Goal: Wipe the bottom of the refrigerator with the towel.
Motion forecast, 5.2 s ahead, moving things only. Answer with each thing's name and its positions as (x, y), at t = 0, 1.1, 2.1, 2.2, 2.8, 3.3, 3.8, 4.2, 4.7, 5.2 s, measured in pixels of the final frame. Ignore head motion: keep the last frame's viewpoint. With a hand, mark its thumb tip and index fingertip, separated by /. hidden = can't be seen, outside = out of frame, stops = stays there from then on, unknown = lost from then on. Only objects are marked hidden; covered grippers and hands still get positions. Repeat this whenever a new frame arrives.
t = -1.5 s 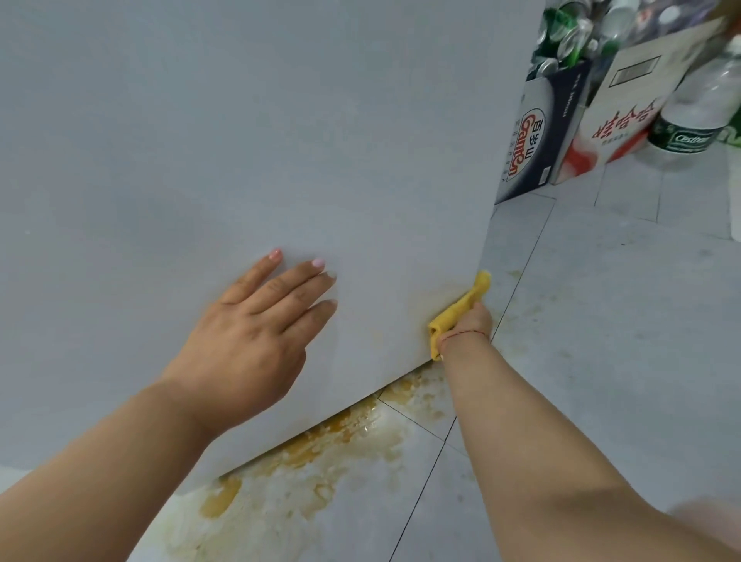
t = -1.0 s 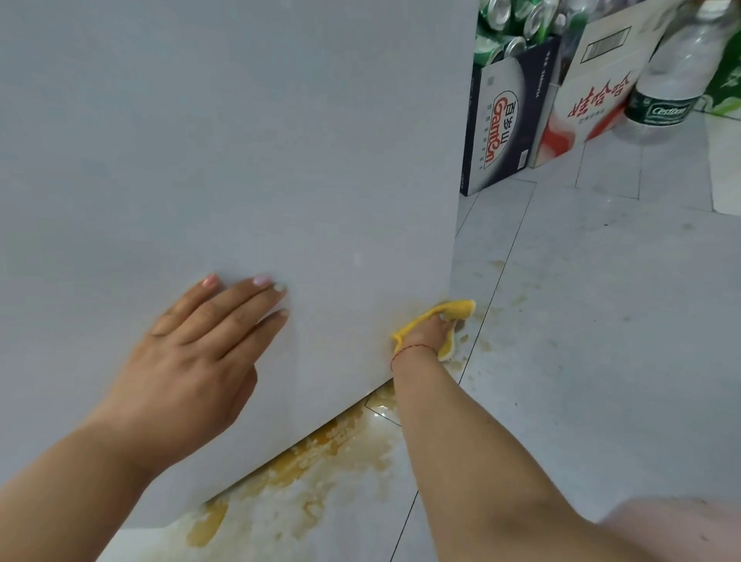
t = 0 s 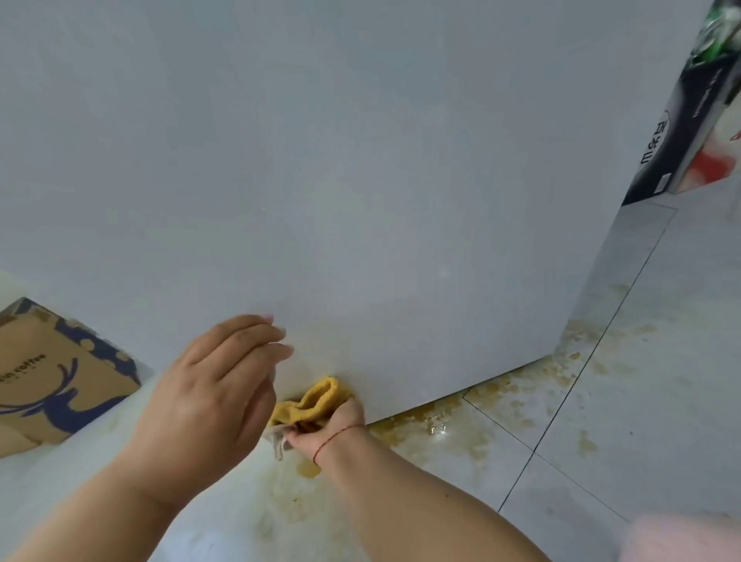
yellow towel with white trim: (310, 404) outside (301, 476) (308, 455) (315, 431) (255, 365) (162, 259) outside (192, 123) outside
left hand: (268, 364)/(282, 350) (265, 518)/outside (287, 477)/(298, 472) (289, 463)/(295, 461) (294, 445)/(301, 434) (220, 376)/(233, 359) (224, 271)/(200, 237) outside (233, 191)/(243, 133) outside
right hand: (317, 410)/(319, 406) outside (367, 423)/(339, 461) (375, 419)/(346, 457) (378, 401)/(345, 434) (322, 376)/(297, 388) (476, 243)/(410, 264) (689, 104)/(534, 165) (609, 40)/(475, 147) outside/(295, 144)

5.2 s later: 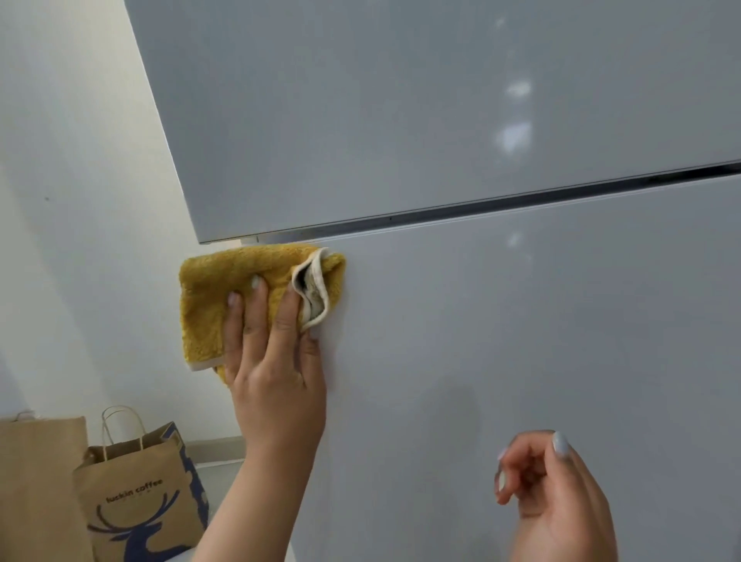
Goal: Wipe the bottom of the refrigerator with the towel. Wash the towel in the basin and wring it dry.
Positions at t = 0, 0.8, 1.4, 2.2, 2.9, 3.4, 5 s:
yellow towel with white trim: (257, 301) (382, 460) (343, 397) hidden hidden hidden hidden
left hand: (301, 327)/(281, 288) (390, 469)/(407, 448) (334, 369)/(360, 359) unknown
right hand: (575, 455)/(501, 457) (466, 416)/(406, 453) (392, 229)/(341, 285) unknown

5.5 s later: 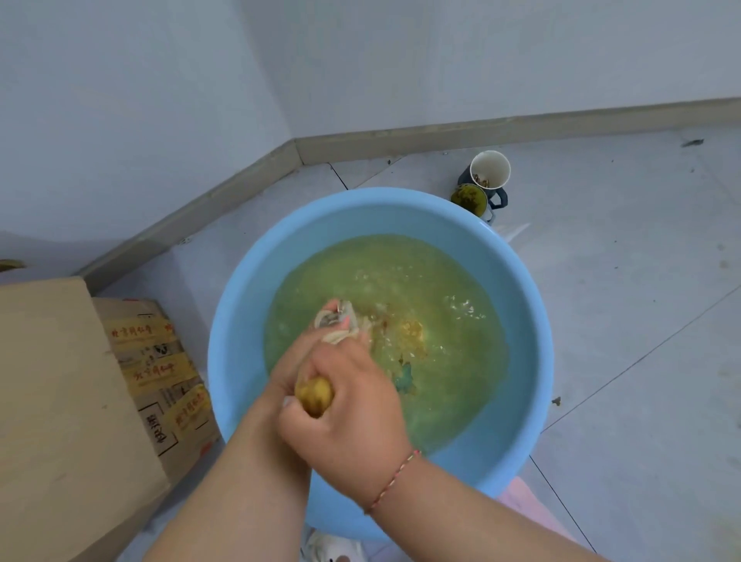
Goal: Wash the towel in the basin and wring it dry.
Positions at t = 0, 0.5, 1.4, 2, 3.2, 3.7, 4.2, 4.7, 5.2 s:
yellow towel with white trim: (321, 377) (357, 353) (374, 336) (360, 405) (435, 487) (400, 417) (391, 400) hidden hidden
right hand: (291, 399)/(300, 388) (384, 307)/(403, 319) (386, 341)/(375, 330) unknown

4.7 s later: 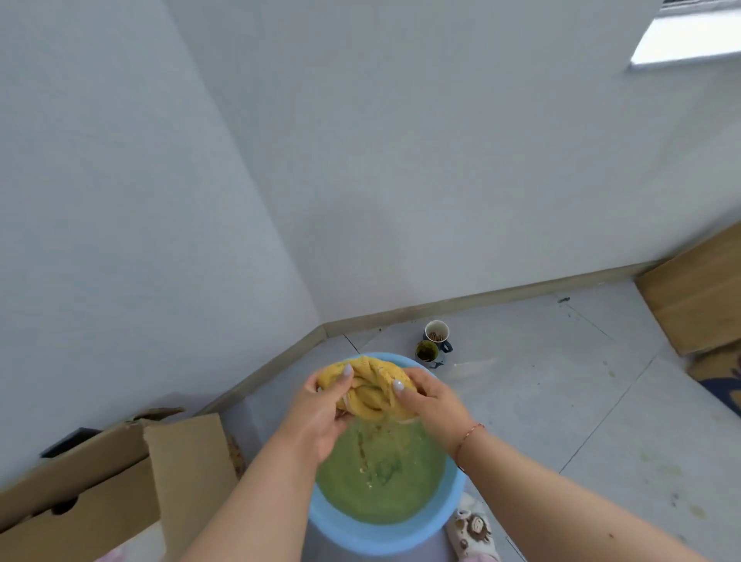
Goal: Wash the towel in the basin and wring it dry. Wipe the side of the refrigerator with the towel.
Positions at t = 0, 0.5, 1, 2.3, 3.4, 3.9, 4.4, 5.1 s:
yellow towel with white trim: (370, 387) (427, 377) outside hidden hidden hidden hidden hidden
left hand: (352, 369)/(350, 368) (412, 429)/(403, 306) unknown
right hand: (389, 385)/(385, 381) (437, 310)/(434, 332) unknown

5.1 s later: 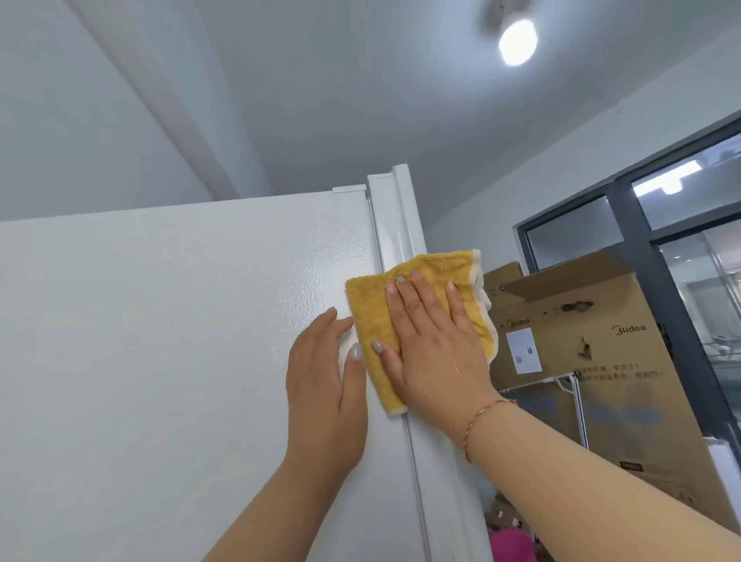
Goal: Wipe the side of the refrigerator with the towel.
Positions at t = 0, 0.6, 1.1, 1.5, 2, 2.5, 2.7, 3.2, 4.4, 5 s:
yellow towel with white trim: (417, 319) (399, 200) (434, 396) outside outside (472, 559) outside outside outside outside
left hand: (352, 351)/(353, 318) (358, 347)/(357, 315) (340, 346)/(357, 346) (385, 425)/(402, 423) (414, 508)/(427, 476) (419, 512)/(424, 471) (421, 511)/(424, 470) (419, 548)/(420, 509) outside outside
right hand: (379, 338)/(397, 294) (356, 213)/(375, 169) (389, 419)/(410, 358) outside/(442, 541) outside outside/(439, 500) outside/(441, 535) outside outside outside

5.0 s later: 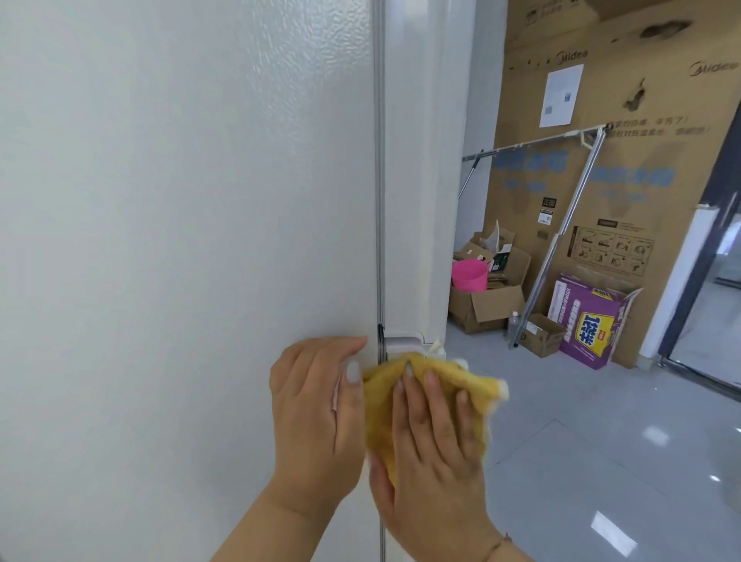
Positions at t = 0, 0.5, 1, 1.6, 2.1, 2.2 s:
yellow towel with white trim: (428, 406) (426, 401) (423, 460) (424, 522) (407, 418) (404, 443)
left hand: (346, 363)/(364, 343) (355, 393)/(375, 369) (371, 495)/(389, 458) (371, 556)/(390, 537) (348, 545)/(360, 503) (347, 555)/(360, 520)
right hand: (376, 440)/(404, 379) (368, 436)/(409, 372) (380, 482)/(401, 428) (383, 544)/(392, 489) (358, 448)/(390, 382) (362, 470)/(389, 411)

